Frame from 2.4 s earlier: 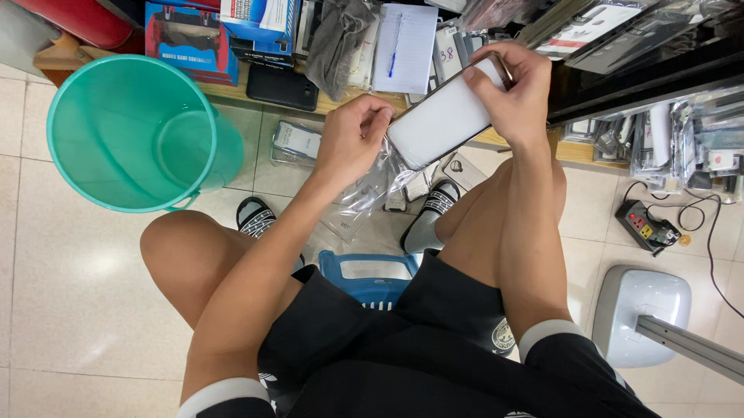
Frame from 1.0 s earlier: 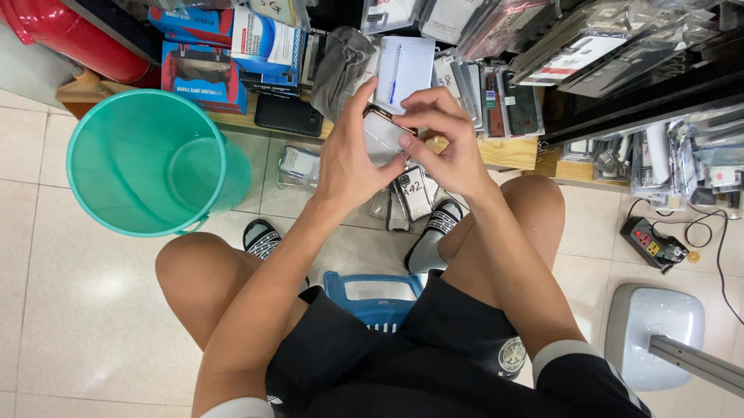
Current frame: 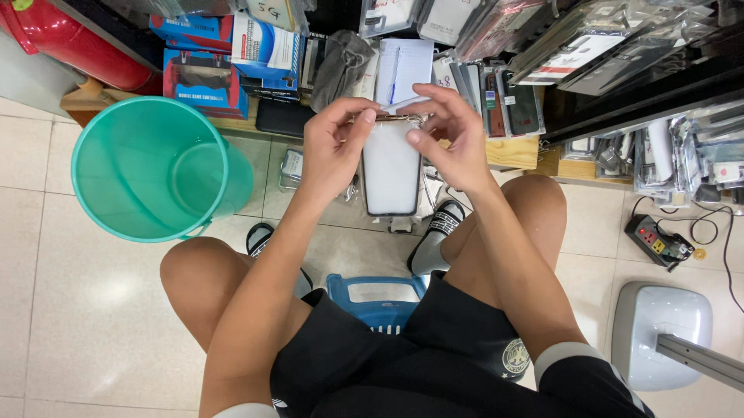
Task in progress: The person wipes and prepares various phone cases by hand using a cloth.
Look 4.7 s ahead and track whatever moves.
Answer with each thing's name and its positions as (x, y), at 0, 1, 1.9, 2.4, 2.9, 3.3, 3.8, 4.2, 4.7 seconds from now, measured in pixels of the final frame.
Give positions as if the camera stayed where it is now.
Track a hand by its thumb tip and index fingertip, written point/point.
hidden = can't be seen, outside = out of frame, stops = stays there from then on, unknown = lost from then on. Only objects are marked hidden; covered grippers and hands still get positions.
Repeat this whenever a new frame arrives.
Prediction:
dark-rimmed phone case marked M62 M22: (391, 166) (399, 164) (393, 170) (392, 170) (390, 168) (385, 170) (389, 161) (390, 118) (406, 60)
clear plastic sleeve: (391, 174) (402, 169) (393, 176) (392, 175) (390, 171) (385, 171) (389, 165) (390, 118) (407, 52)
left hand: (371, 110)/(378, 104) (363, 147)/(352, 145) (382, 121)/(380, 103) (369, 114)/(377, 106) (371, 119)/(375, 116) (367, 123)/(374, 123) (379, 118)/(350, 120) (379, 128)/(381, 117) (373, 143)/(393, 154)
right hand: (405, 131)/(413, 84) (397, 136)/(388, 118) (415, 119)/(426, 76) (427, 110)/(423, 104) (429, 106)/(424, 108) (419, 117)/(418, 109) (415, 121)/(421, 101) (411, 119)/(416, 90) (418, 124)/(411, 130)

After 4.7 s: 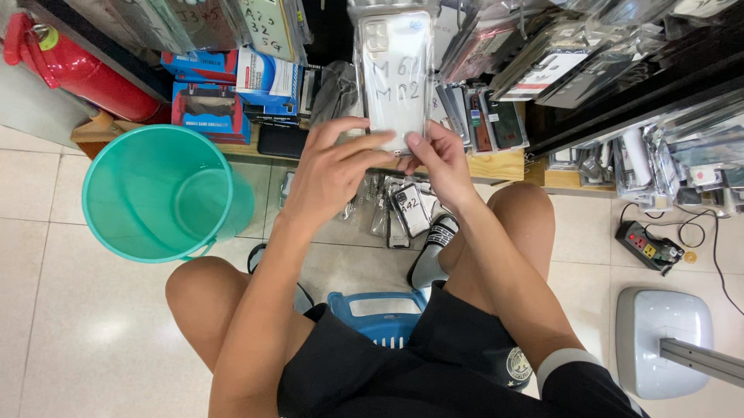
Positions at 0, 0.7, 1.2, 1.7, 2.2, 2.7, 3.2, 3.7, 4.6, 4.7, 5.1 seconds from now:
dark-rimmed phone case marked M62 M22: (395, 81) (391, 102) (404, 220) (403, 223) stops
clear plastic sleeve: (395, 74) (390, 97) (401, 218) (401, 221) (401, 224) stops
blue-rimmed clear phone case: hidden hidden hidden hidden hidden hidden (394, 143) (407, 133) (386, 130) stops
clear plastic sleeve: hidden hidden hidden hidden hidden hidden (399, 140) (413, 131) (392, 128) stops
white card insert: hidden hidden hidden hidden hidden hidden (392, 143) (402, 133) (384, 130) stops
left hand: (369, 153)/(387, 161) (370, 147)/(351, 107) (298, 121)/(296, 109) (230, 125)/(225, 111) (205, 98)/(204, 87) (248, 110)/(241, 97) (353, 121)/(349, 90) (356, 119)/(348, 123) (340, 118)/(339, 124) (337, 119)/(335, 125) (357, 121)/(336, 111)
right hand: (409, 135)/(402, 142) (402, 153)/(398, 149) (417, 223)/(426, 222) (356, 215)/(359, 213) (311, 189)/(310, 178) (338, 191)/(348, 204) (441, 128)/(443, 132) (443, 118)/(438, 118) (426, 121)/(422, 124) (423, 120)/(419, 123) (421, 116)/(418, 120)

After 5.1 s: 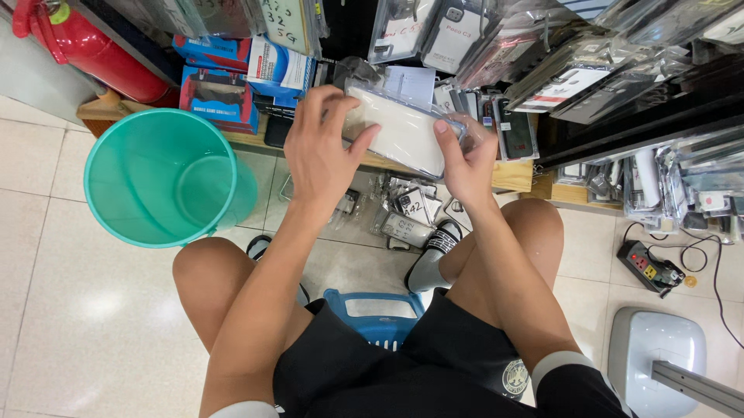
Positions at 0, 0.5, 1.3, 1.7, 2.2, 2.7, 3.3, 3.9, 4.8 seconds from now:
blue-rimmed clear phone case: (401, 130) (392, 127) (406, 117) (418, 119) (421, 130) (285, 60) (350, 87) (411, 128) (379, 158)
clear plastic sleeve: (407, 129) (396, 127) (399, 116) (416, 118) (431, 127) (418, 107) (445, 118) hidden hidden
white card insert: (398, 130) (388, 127) (404, 117) (417, 119) (421, 130) (285, 60) (350, 87) (411, 128) (379, 158)
left hand: (374, 122)/(354, 110) (349, 109)/(343, 109) (311, 90)/(298, 83) (364, 116)/(361, 110) (369, 114)/(371, 117) (241, 76)/(222, 75) (321, 116)/(301, 94) (400, 151)/(388, 121) (365, 122)/(386, 122)
right hand: (438, 121)/(435, 124) (431, 128)/(431, 129) (458, 103)/(461, 123) (479, 99)/(474, 124) (518, 91)/(474, 110) (498, 91)/(467, 108) (439, 135)/(455, 142) (452, 109)/(445, 112) (406, 121)/(424, 88)

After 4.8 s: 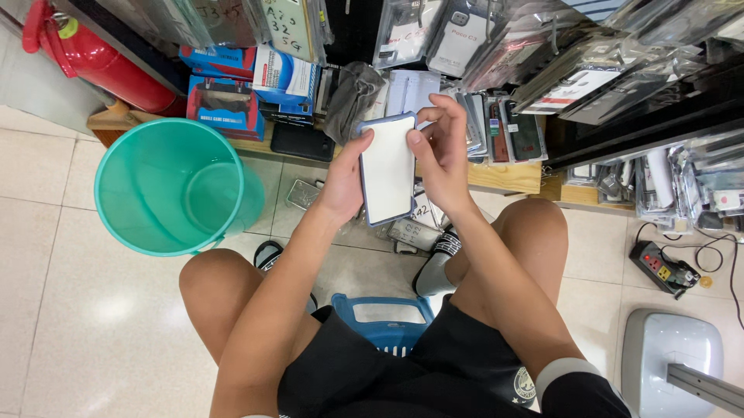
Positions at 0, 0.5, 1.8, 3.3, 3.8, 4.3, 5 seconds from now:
blue-rimmed clear phone case: (387, 168) (375, 179) (373, 186) (369, 194) (394, 166) (404, 150) (397, 145)
white card insert: (387, 168) (355, 188) (386, 194) (303, 235) (345, 211) (350, 204) (348, 199)
left hand: (373, 132)/(394, 131) (357, 119)/(403, 126) (384, 141)/(396, 157) (379, 135)/(400, 154) (404, 167)/(389, 136) (374, 139)/(383, 148) (364, 126)/(378, 129)
right hand: (414, 130)/(432, 97) (381, 153)/(396, 111) (398, 186)/(415, 176) (376, 192)/(375, 189) (401, 169)/(411, 172) (404, 146)/(419, 148) (425, 158)/(419, 150)

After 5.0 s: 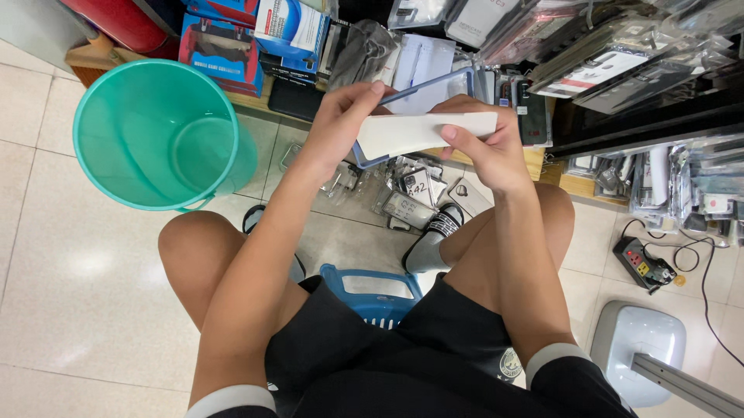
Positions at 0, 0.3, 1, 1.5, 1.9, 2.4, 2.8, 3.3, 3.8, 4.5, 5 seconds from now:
blue-rimmed clear phone case: (416, 110) (389, 68) outside outside outside (458, 53) (466, 69) (453, 88) (458, 98) (464, 104) (475, 97)
white card insert: (425, 132) (516, 64) (432, 97) (434, 82) stops
grey cloth: (362, 53) (362, 53) (362, 53) (347, 53) (356, 65) (443, 119) (499, 88) (486, 113) (493, 122) (497, 116) (491, 114)
left hand: (385, 86)/(397, 92) (366, 76)/(362, 67) (220, 43)/(220, 17) (114, 50)/outside (197, 42)/outside (442, 128)/(448, 68) (436, 121)/(468, 83) (441, 131)/(464, 99) (442, 142)/(469, 112) (447, 151)/(471, 118) (454, 141)/(480, 115)
right hand: (443, 129)/(437, 120) (543, 68)/(533, 67) (431, 116)/(464, 108) (343, 105)/(355, 85) (409, 56)/(409, 48) (442, 150)/(458, 76) (480, 101)/(466, 126) (522, 84)/(475, 68) (527, 86)/(469, 72) (533, 89)/(503, 51) (571, 103)/(507, 60)

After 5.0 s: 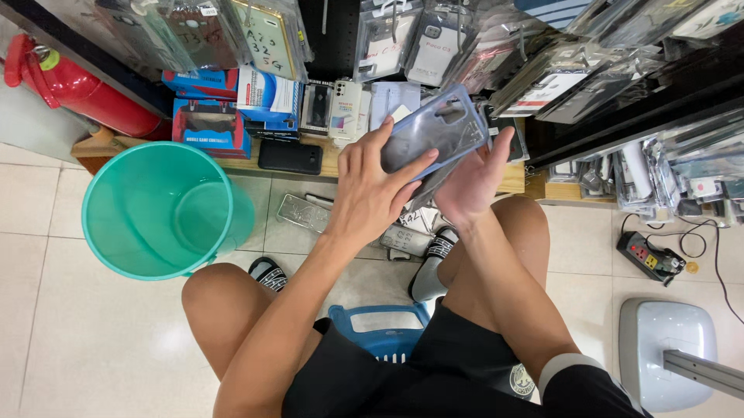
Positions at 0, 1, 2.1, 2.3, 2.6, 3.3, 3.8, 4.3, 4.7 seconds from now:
blue-rimmed clear phone case: (430, 137) (420, 131) (429, 132) (426, 133) (403, 122) (321, 144) (369, 172) (369, 170) (322, 135)
grey cloth: (436, 157) (443, 142) (435, 154) (442, 144) (392, 195) (399, 195) (350, 154) (336, 162) (294, 187)
left hand: (420, 178)/(437, 153) (421, 177)/(423, 140) (427, 179)/(425, 140) (428, 177)/(431, 142) (410, 164)/(404, 125) (271, 126)/(320, 79) (337, 138)/(383, 115) (352, 150)/(395, 132) (287, 133)/(311, 94)
right hand: (515, 130)/(455, 100) (507, 120)/(440, 102) (433, 135)/(441, 135) (467, 114)/(458, 115) (411, 138)/(400, 155) (446, 130)/(443, 167) (385, 176)/(383, 108) (385, 171)/(389, 111) (347, 210)/(329, 158)

